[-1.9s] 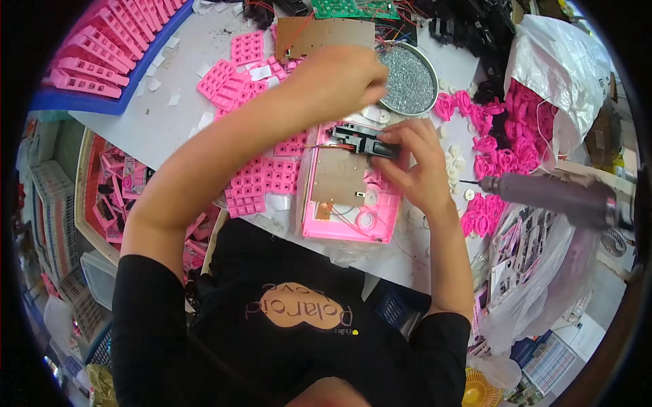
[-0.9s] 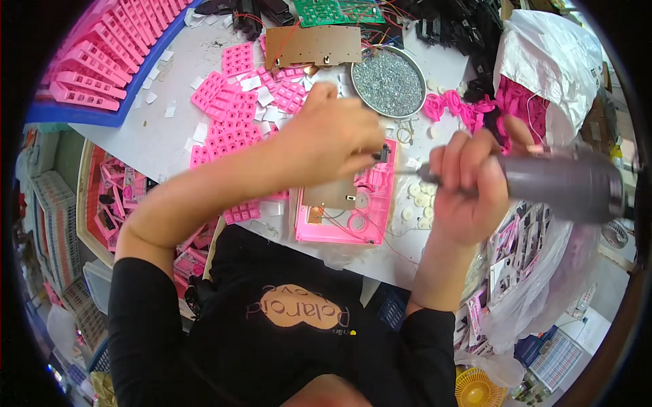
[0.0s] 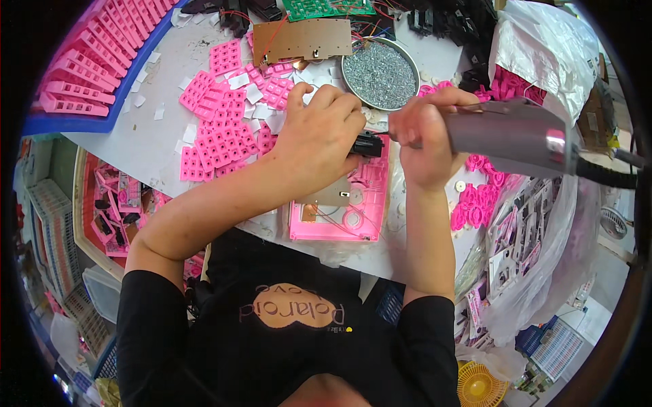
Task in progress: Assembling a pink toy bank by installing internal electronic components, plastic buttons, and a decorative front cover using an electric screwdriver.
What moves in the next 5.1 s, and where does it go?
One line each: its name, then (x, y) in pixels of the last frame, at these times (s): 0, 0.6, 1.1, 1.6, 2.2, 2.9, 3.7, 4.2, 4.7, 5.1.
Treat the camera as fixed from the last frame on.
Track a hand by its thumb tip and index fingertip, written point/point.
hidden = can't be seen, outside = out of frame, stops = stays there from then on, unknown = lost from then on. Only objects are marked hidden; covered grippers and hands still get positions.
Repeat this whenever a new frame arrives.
grey electric screwdriver: (494, 134) (570, 102) stops
pink bank panel with circuit board and black mechanism: (339, 189) (306, 182) hidden hidden hidden hidden hidden hidden hidden hidden
pink rose-shaped knob: hidden hidden (458, 142) (373, 200) (361, 187) (356, 197) stops
pink bank panel with keypad holes: hidden hidden hidden hidden hidden hidden hidden (300, 160) (314, 155) (318, 160)
Hello Kitty decorative front cover: hidden hidden hidden hidden hidden hidden hidden (503, 220) (497, 240) (303, 164)
left hand: (353, 158)/(360, 125) (272, 154)/(276, 98) (188, 250)/(193, 202) (369, 233)/(372, 191) (340, 235)/(349, 199) unknown
right hand: (421, 107)/(435, 91) (478, 132)/(482, 109) (462, 138)/(462, 132) (386, 208)/(385, 192) (371, 187)/(378, 186) (388, 191)/(397, 173) (405, 200)/(413, 190) (506, 221)/(516, 216) (479, 265)/(499, 241) (350, 223)/(366, 182)

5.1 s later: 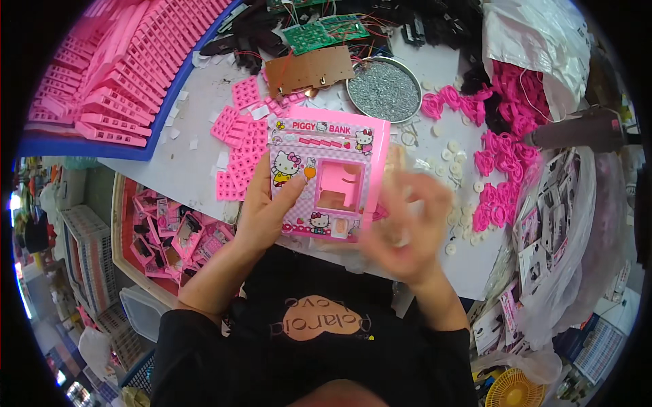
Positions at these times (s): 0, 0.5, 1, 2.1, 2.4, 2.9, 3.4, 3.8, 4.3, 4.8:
pink bank panel with keypad holes: (334, 173) (325, 172) (307, 168) (328, 165) (332, 172) (330, 170) (348, 172) (367, 169) (360, 188) (358, 191)
Hello Kitty decorative front cover: (321, 178) (338, 195) (274, 129) (311, 183) (317, 185) (322, 185) (339, 182) hidden hidden hidden
left hand: (302, 178)/(299, 146) (283, 195)/(298, 149) (246, 176)/(251, 145) (323, 204)/(262, 127) (312, 181)/(271, 120) (263, 134)/(283, 141) (279, 163)/(293, 176) (289, 171)/(296, 148) (307, 239)/(328, 206) (336, 242)/(356, 206)
right hand: (366, 226)/(375, 186) (367, 178)/(367, 140) (367, 207)/(378, 161) (334, 204)/(342, 147) (348, 217)/(350, 145) (351, 232)/(352, 176) (362, 237)/(368, 173) (385, 200)/(385, 173) (390, 205)/(387, 160) (390, 216)/(387, 168)

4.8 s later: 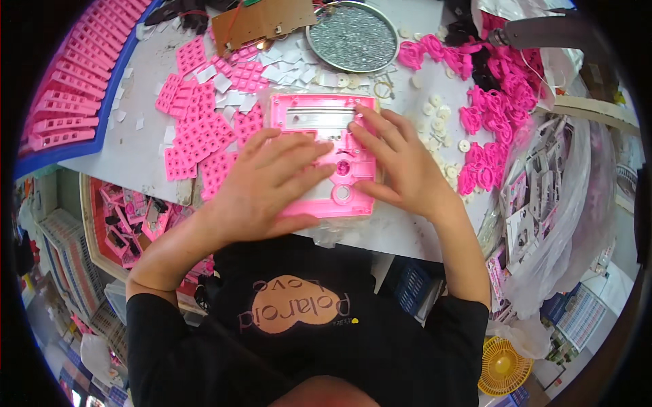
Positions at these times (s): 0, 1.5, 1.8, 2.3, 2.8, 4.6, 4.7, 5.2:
grey electric screwdriver: (550, 33) (550, 33) (550, 33) (550, 33) (550, 33) (550, 33) (550, 33) (536, 47)
pink keypad button sheet: (181, 99) (181, 99) (181, 99) (181, 96) (302, 207) (298, 147) stops
left hand: (302, 214)/(322, 171) (261, 142)/(261, 131) (171, 81)/(168, 78) (186, 96)/(188, 77) (264, 204)/(273, 196) (347, 40)/(340, 37) (351, 40)/(343, 38) (358, 46)/(347, 48)
right hand: (364, 180)/(358, 125) (353, 164)/(357, 159) (358, 161)/(363, 154) (357, 162)/(364, 160) (345, 186)/(346, 144) (467, 196)/(486, 135) (551, 167)/(568, 133) (489, 21)/outside

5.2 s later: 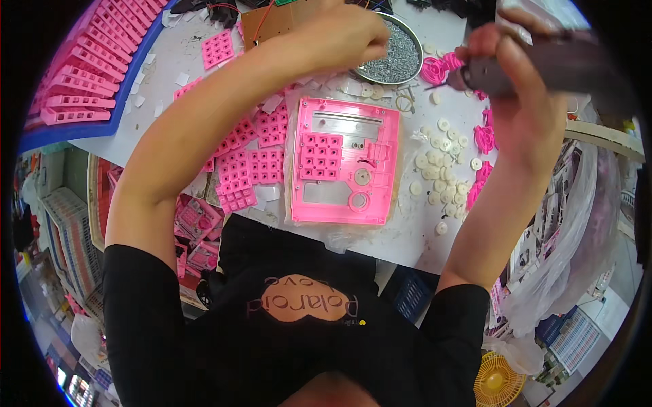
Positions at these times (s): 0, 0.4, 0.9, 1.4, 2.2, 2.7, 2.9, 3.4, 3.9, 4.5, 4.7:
grey electric screwdriver: (550, 69) (518, 263) (500, 267) (480, 207) (495, 250) (488, 231) (476, 215) (498, 242) (483, 289) (560, 227) (575, 190)
left hand: (377, 56)/(367, 57) (341, 212)/(346, 202) (347, 213)/(351, 206) (341, 199)/(347, 195) (355, 199)/(354, 198) (337, 178)/(344, 169) (352, 186)/(353, 181) (349, 192)/(355, 184) (350, 199)/(350, 194) (374, 126)/(378, 96) outside
right hand: (510, 44)/(503, 12) (476, 293)/(520, 232) (439, 277)/(476, 223) (398, 186)/(414, 157) (445, 256)/(470, 204) (414, 207)/(437, 168) (388, 191)/(401, 169) (459, 235)/(466, 185) (455, 274)/(477, 212) (498, 210)/(518, 158) (519, 168)/(538, 122)

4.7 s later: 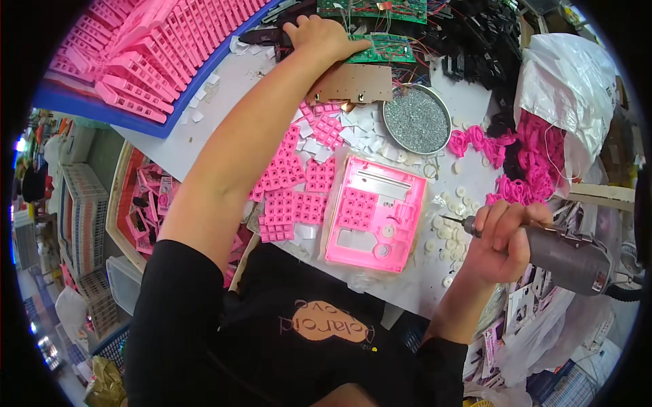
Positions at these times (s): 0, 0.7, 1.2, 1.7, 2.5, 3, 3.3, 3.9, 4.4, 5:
grey electric screwdriver: (550, 250) (565, 270) (571, 234) (570, 212) stops
brown-backed circuit board with wires: (379, 48) outside (392, 1) (375, 198) (309, 184) (294, 165) (292, 168) (329, 236) (354, 274) (366, 213)
left hand: (369, 44)/(331, 34) outside outside (343, 231)/(347, 207) (293, 194)/(311, 170) (275, 168)/(301, 142) (276, 182)/(309, 148) (313, 241)/(321, 230) (340, 289)/(356, 272) (318, 302)/(333, 254)
right hand: (515, 236)/(535, 201) (533, 236)/(550, 207) (565, 248)/(580, 224) (408, 192)/(402, 183) (363, 212)/(369, 143) (354, 198)/(346, 189) (362, 219)/(357, 150) (428, 293)/(415, 280) (373, 281)/(365, 250) (377, 204)/(371, 187)

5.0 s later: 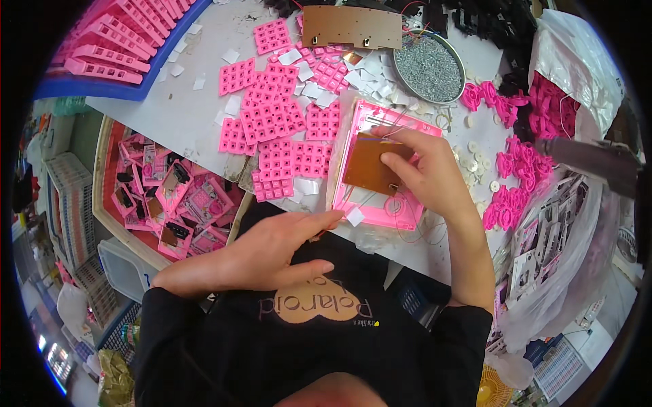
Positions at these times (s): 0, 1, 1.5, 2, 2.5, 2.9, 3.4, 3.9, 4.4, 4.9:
grey electric screwdriver: (593, 161) (593, 161) (593, 161) (593, 161) (593, 161) (566, 148) (505, 175) (517, 174) (532, 249) (512, 228)
left hand: (325, 269)/(339, 213) (358, 171)/(365, 150) (425, 66)/(419, 65) (402, 96)/(407, 89) (340, 200)/(342, 195) (341, 204)/(347, 195) (345, 205)/(351, 195) (354, 193)/(357, 186) (356, 205)/(353, 201) (342, 214)/(340, 211)
right hand: (387, 155)/(379, 136) (376, 203)/(372, 161) (371, 199)/(370, 160) (374, 203)/(374, 160) (588, 175)/(613, 173) (538, 129)/(541, 84) (442, 149)/(461, 135) (451, 158)/(472, 131) (490, 273)/(503, 223) (433, 245)/(454, 199)

